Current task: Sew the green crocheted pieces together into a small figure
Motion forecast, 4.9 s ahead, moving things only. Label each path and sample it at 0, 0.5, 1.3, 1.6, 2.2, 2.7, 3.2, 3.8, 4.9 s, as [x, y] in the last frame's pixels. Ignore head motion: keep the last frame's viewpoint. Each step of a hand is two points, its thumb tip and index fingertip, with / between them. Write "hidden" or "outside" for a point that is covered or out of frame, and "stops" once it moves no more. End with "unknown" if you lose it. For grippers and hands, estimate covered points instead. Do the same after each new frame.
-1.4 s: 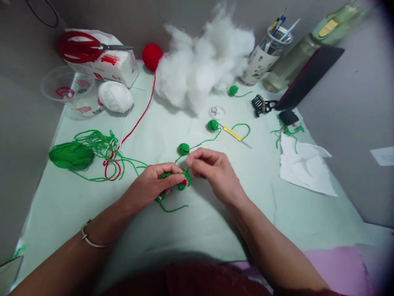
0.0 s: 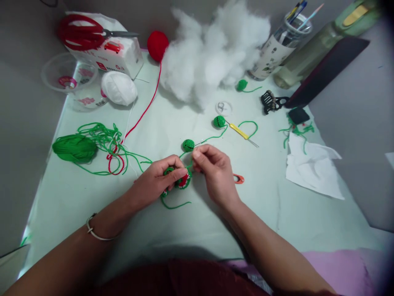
metal sewing needle: [195, 148] [189, 149] [190, 153] [188, 148] [192, 155] [185, 159] [185, 163] [186, 165] [177, 154]
left hand: [189, 168]/[181, 178] [189, 167]/[182, 172] [186, 164]/[182, 167] [191, 174]/[189, 173] [189, 167]/[185, 165] [181, 160]/[178, 159] [183, 163]/[181, 161] [183, 164]/[180, 165] [184, 162]/[183, 165]
right hand: [191, 150]/[194, 157] [189, 152]/[189, 159] [192, 154]/[192, 158] [191, 156]/[191, 158] [199, 152]/[200, 157] [198, 165]/[186, 164] [197, 167]/[187, 170] [189, 164]/[187, 170] [188, 161]/[184, 156]

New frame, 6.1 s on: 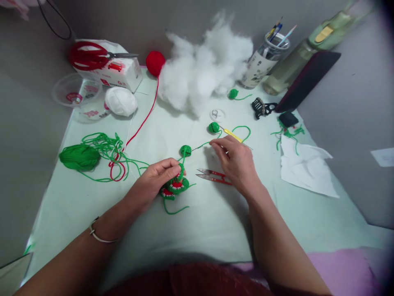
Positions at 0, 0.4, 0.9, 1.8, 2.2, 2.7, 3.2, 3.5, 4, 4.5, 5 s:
green, red and white crocheted figure: [174, 183] [177, 189] [175, 198] [167, 205] [170, 200] [170, 193] [165, 195] [172, 186] stops
orange-red thread snips: [217, 177] [217, 177] [213, 178] [194, 183] [192, 183] [197, 175] [235, 191] stops
metal sewing needle: [209, 144] [210, 149] [211, 157] stops
left hand: [183, 166]/[179, 177] [187, 171]/[181, 182] [183, 172]/[176, 173] [181, 173]/[184, 172] [182, 172]/[181, 177] [180, 168]/[181, 176] [178, 170]/[178, 187] [160, 152]/[164, 158] [190, 184]/[193, 162] [177, 163]/[184, 172] [162, 158]/[172, 157]
right hand: [214, 148]/[209, 151] [185, 162]/[189, 167] [217, 176]/[218, 172] [194, 181]/[198, 185] [191, 181]/[190, 187] [199, 178]/[199, 188] [220, 151]/[211, 151] [216, 143]/[208, 145] [189, 176]/[185, 176] [175, 196]/[166, 197] [221, 162]/[210, 153]

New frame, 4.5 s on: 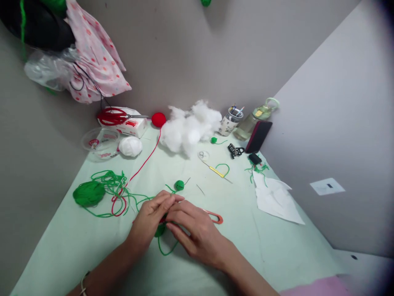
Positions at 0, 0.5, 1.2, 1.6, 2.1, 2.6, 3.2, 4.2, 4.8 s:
metal sewing needle: [201, 190] [199, 188] [178, 196] [174, 197] [174, 198] [175, 194] [175, 196] [173, 198] [172, 197]
left hand: [175, 195]/[180, 203] [164, 192]/[170, 191] [172, 203]/[182, 194] [170, 202]/[179, 188] [170, 202]/[179, 187] [169, 199]/[179, 186] [168, 199]/[180, 186] [167, 199]/[180, 190] [169, 195]/[169, 196]
right hand: [174, 222]/[167, 224] [209, 195]/[200, 187] [180, 196]/[178, 199] [179, 202]/[172, 208] [178, 202]/[173, 212] [179, 199]/[173, 205] [179, 198]/[175, 203] [177, 199]/[178, 206] [177, 200]/[172, 204]

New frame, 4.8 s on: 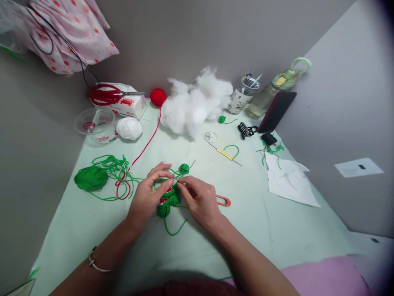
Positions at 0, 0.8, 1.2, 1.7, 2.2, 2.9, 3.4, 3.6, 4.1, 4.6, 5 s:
green, red and white crocheted figure: [167, 201] [167, 201] [167, 201] [167, 201] [167, 201] [167, 201] [166, 200] [166, 195] [175, 182] [177, 179] [179, 182]
small green crocheted ball with yarn tail: [177, 189] [177, 189] [178, 188] [178, 188] [180, 186] [180, 189] [217, 182] hidden hidden hidden hidden
metal sewing needle: [176, 182] [176, 182] [180, 177] [180, 178] [180, 179] [204, 169] [225, 155] [200, 166] hidden hidden hidden
left hand: [172, 180]/[172, 181] [173, 180]/[171, 183] [170, 181]/[167, 184] [166, 176]/[162, 179] [176, 183]/[172, 167] [167, 179]/[167, 174] [170, 193]/[168, 188] [166, 179]/[165, 180] [165, 172]/[164, 173] [167, 173]/[168, 177] [168, 173]/[170, 170]
right hand: [181, 184]/[177, 188] [180, 185]/[175, 188] [185, 182]/[180, 186] [184, 183]/[179, 184] [183, 183]/[181, 185] [206, 172]/[210, 175] [229, 160]/[225, 160] [204, 169]/[204, 173] [186, 180]/[190, 184] [188, 173]/[189, 179] [187, 174]/[188, 180]

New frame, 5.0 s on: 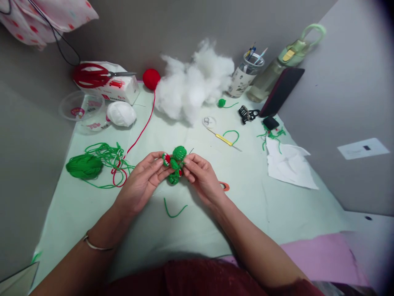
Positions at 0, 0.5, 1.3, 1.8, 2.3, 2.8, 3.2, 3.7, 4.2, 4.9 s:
green, red and white crocheted figure: [175, 166] [175, 165] [177, 176] [177, 181] [170, 182] [175, 174] stops
metal sewing needle: hidden hidden [185, 156] [187, 155] [206, 143] [195, 152] [189, 160] [178, 177] [181, 166] [178, 170]
left hand: [164, 159]/[166, 156] [168, 163]/[166, 154] [175, 175]/[183, 167] [180, 180]/[181, 175] [175, 169]/[180, 175] [173, 167]/[179, 160] [174, 168]/[177, 161] [177, 171]/[179, 163] [175, 170]/[178, 160] [175, 170]/[177, 159]
right hand: [183, 159]/[186, 166] [187, 158]/[188, 164] [187, 162]/[190, 169] [187, 161]/[189, 168] [205, 148]/[208, 156] [195, 157]/[197, 164] [191, 161]/[193, 162] [180, 181]/[181, 179] [182, 165]/[184, 166] [180, 170]/[180, 170]

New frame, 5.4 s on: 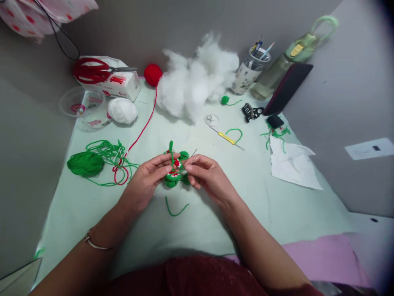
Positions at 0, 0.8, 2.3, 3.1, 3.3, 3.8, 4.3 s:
left hand: [175, 166]/[179, 155] [181, 170]/[184, 159] [181, 172]/[184, 156] [176, 167]/[182, 154] stops
right hand: [185, 166]/[185, 167] [189, 163]/[191, 166] [185, 171]/[185, 174] [185, 169]/[181, 167] [184, 168]/[180, 167] [183, 170]/[178, 170] [183, 170]/[177, 169]

